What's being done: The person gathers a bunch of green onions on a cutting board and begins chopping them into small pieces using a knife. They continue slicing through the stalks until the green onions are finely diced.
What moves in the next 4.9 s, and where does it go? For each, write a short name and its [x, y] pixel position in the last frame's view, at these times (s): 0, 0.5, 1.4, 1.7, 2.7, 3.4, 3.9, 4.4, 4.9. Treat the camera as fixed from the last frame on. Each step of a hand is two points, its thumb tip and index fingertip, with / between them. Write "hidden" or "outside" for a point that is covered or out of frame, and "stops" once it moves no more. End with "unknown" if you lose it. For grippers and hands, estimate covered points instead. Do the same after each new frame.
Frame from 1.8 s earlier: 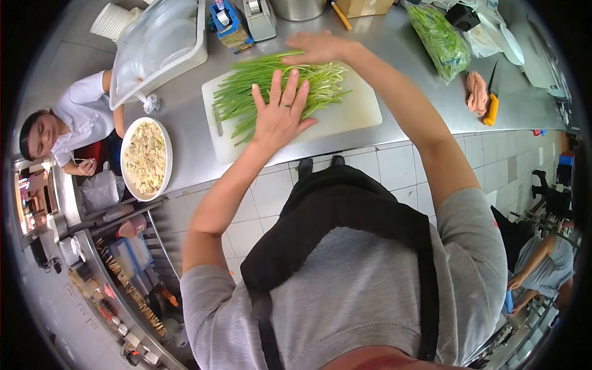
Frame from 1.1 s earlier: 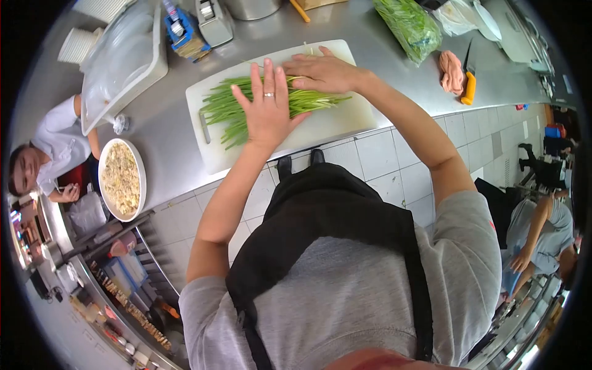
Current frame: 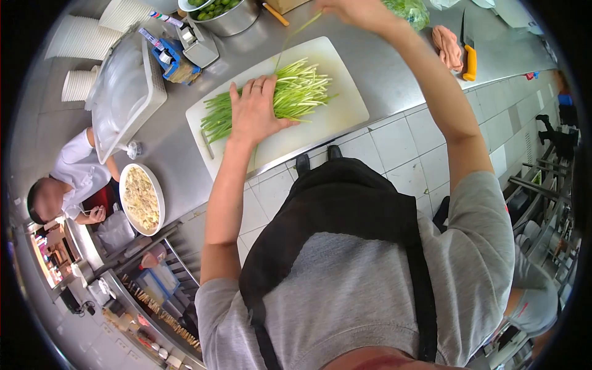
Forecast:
bunch of green onions: [265, 102] [260, 108] [258, 101] [250, 104] [252, 111] [249, 115] [249, 115] [247, 115] [244, 116]
long knife with yellow handle: [468, 45] [468, 45] [466, 45] [472, 51] [340, 123] [337, 120] [326, 85] [314, 95] [314, 95]
left hand: [291, 120]/[273, 74] [290, 125]/[273, 85] [279, 119]/[255, 74] [271, 120]/[246, 75] [287, 124]/[266, 66] [287, 121]/[269, 70] [287, 122]/[268, 75] stops
right hand: [330, 15]/[328, 9] [283, 63]/[278, 59] [464, 43]/[474, 55] [465, 57]/[468, 62] [363, 169]/[366, 134] [359, 165]/[361, 132] [349, 105]/[341, 84] [313, 83]/[305, 81] outside

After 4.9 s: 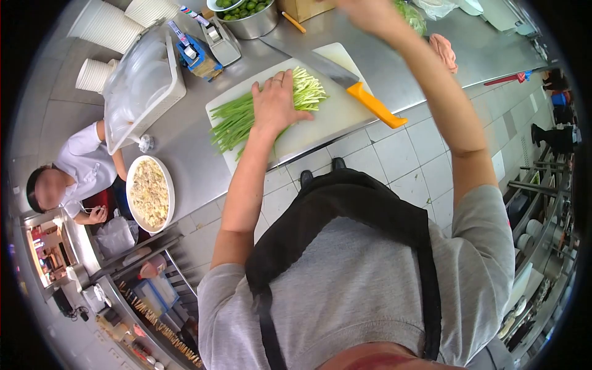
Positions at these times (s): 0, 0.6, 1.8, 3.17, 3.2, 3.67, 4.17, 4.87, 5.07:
long knife with yellow handle: [339, 76] [339, 76] [342, 74] [345, 104] [345, 105] [344, 98] [338, 101] [342, 103] [335, 102]
left hand: [308, 115]/[288, 69] [289, 62]/[279, 57] [298, 81]/[291, 79] stops
right hand: outside [299, 77]/[294, 73] [363, 102]/[355, 80] [375, 157]/[363, 122] [375, 158]/[363, 122] [368, 143]/[357, 106] [364, 147]/[353, 113] [370, 152]/[361, 114] [358, 143]/[350, 107]

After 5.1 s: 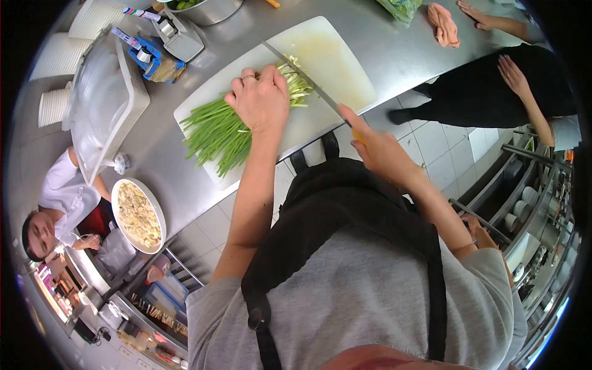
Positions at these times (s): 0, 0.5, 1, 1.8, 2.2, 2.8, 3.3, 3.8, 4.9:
long knife with yellow handle: [327, 100] [331, 103] [327, 104] [322, 103] [324, 101] [320, 105] [325, 103] [320, 107] [320, 111]
right hand: [356, 142]/[345, 101] [370, 155]/[357, 111] [360, 153]/[350, 112] [357, 152]/[346, 109] [354, 141]/[343, 99] [356, 154]/[343, 113] [356, 144]/[344, 101] [353, 153]/[339, 110] [354, 158]/[340, 116]

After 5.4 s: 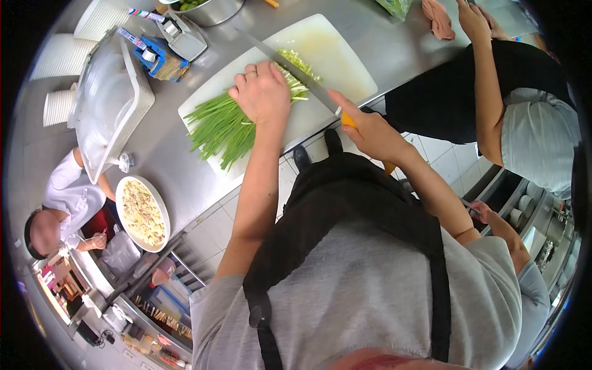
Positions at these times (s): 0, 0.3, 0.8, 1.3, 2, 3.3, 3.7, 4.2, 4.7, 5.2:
long knife with yellow handle: [317, 92] [318, 92] [327, 105] [318, 100] [322, 103] [319, 104] [311, 94] [310, 100] [305, 94] [306, 94]
left hand: [272, 64]/[266, 66] [271, 64]/[266, 66] [273, 66]/[267, 67] [272, 65]/[266, 68] [271, 66]/[266, 66] [269, 68]/[265, 68] [265, 68]/[263, 69] [267, 69]/[263, 70] [267, 64]/[261, 67] [285, 109]/[256, 60]
right hand: [349, 127]/[333, 88] [351, 132]/[336, 94] [368, 156]/[351, 112] [353, 141]/[336, 104] [360, 150]/[342, 106] [358, 149]/[336, 108] [348, 134]/[330, 94] [348, 143]/[330, 104] [330, 125]/[317, 91] [331, 126]/[318, 91]

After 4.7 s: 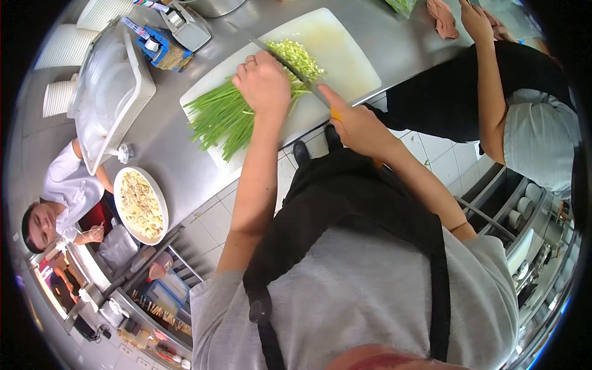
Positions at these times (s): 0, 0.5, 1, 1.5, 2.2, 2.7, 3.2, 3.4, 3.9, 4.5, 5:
long knife with yellow handle: [310, 86] [311, 86] [319, 89] [322, 86] [324, 87] [323, 100] [326, 102] [323, 102] [314, 91] stops
left hand: [272, 55]/[266, 58] [288, 100]/[261, 51] [285, 100]/[251, 53] [286, 74]/[266, 48] [250, 73]/[255, 64] [267, 69]/[257, 61] [266, 66]/[258, 65] stops
right hand: [334, 117]/[321, 83] [335, 118]/[323, 83] [347, 126]/[333, 89] [351, 124]/[339, 84] [354, 128]/[342, 88] [358, 144]/[344, 102] [364, 151]/[352, 107] [362, 152]/[349, 109] [347, 128]/[330, 92] [344, 131]/[328, 94] [342, 122]/[327, 91]

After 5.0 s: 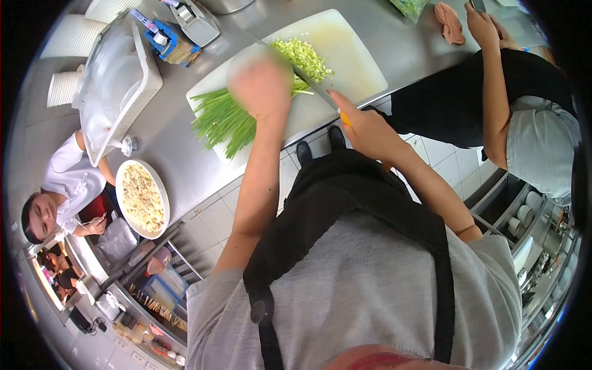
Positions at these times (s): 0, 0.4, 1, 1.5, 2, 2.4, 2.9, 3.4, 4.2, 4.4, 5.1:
long knife with yellow handle: [316, 89] [329, 101] [318, 95] [321, 91] [318, 96] [313, 92] [326, 104] [323, 103] [325, 105] [315, 97] [325, 102]
right hand: [348, 123]/[334, 91] [366, 150]/[354, 108] [352, 135]/[337, 101] [356, 132]/[343, 97] [358, 140]/[341, 103] [345, 128]/[329, 96] [365, 146]/[352, 109] [361, 145]/[345, 110] [364, 151]/[352, 114] [351, 139]/[338, 105] [362, 145]/[350, 109]

